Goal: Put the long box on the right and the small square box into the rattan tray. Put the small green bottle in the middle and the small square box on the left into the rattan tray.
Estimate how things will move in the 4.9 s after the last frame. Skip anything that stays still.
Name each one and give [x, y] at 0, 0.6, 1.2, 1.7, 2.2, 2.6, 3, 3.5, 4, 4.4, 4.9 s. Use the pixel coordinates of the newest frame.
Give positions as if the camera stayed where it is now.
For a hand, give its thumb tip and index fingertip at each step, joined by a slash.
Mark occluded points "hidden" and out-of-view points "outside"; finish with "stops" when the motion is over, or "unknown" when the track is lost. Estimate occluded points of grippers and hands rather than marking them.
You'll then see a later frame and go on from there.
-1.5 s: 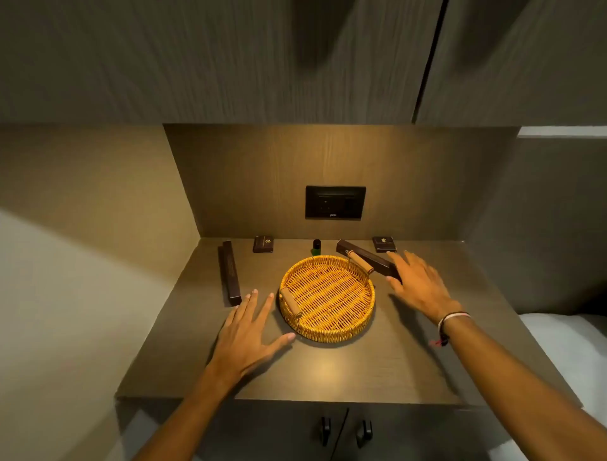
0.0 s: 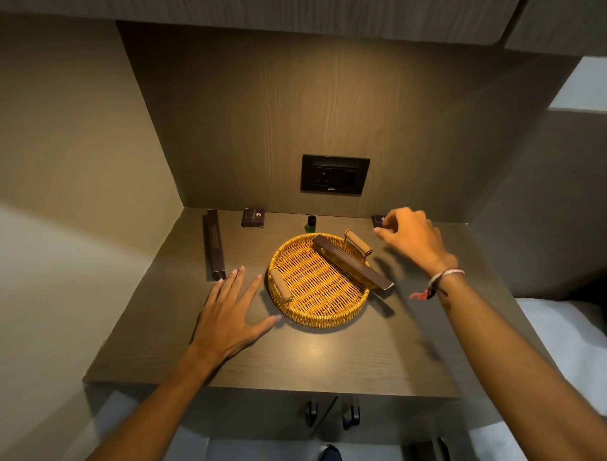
small square brown box: [380, 221] [380, 213] [299, 257] [303, 249] stops
small square brown box: [253, 218] [253, 218] [253, 218] [253, 218] [249, 221] [267, 213] [306, 268] [317, 268] stops
small green bottle: [310, 224] [310, 224] [310, 224] [310, 224] [310, 224] [310, 224] [310, 224] [310, 224] [310, 221] [336, 280] [343, 296]
right hand: [376, 232]/[385, 225] [378, 216]/[390, 212] [298, 262]/[305, 251] [280, 226]/[288, 218] [257, 232]/[253, 218] [264, 225]/[273, 204] [307, 277]/[307, 250] [313, 232]/[317, 219] [313, 223]/[314, 212] [338, 286]/[334, 274] [340, 302]/[340, 287]

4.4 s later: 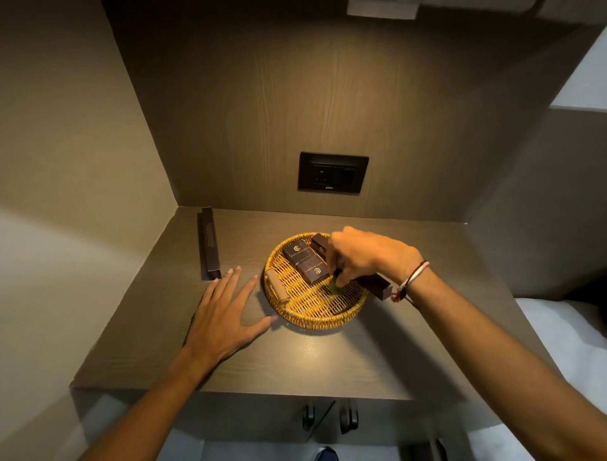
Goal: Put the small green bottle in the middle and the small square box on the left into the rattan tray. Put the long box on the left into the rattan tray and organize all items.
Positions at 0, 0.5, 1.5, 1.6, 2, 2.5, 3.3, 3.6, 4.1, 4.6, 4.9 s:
small green bottle: [336, 281] [343, 298] [340, 304] stops
long dark brown box: [211, 242] [211, 242] [251, 229] [278, 227] [307, 284] [312, 295] [302, 286] stops
left hand: [273, 318]/[254, 273] [273, 317]/[254, 273] [233, 251]/[234, 234] [246, 249]/[257, 232] [277, 260]/[295, 251] [280, 262]/[299, 262] [282, 276]/[273, 276] [279, 263]/[275, 260] [282, 249]/[279, 243] [298, 241]/[266, 200] [319, 277]/[277, 193]
right hand: [337, 288]/[333, 275] [339, 304]/[339, 288] [401, 268]/[406, 253] [402, 268]/[406, 253] [401, 269]/[406, 253] [403, 268]/[408, 253] [343, 233]/[343, 231] [352, 239]/[356, 240] [360, 251]/[367, 251] [352, 242]/[383, 198] [360, 257]/[403, 182]

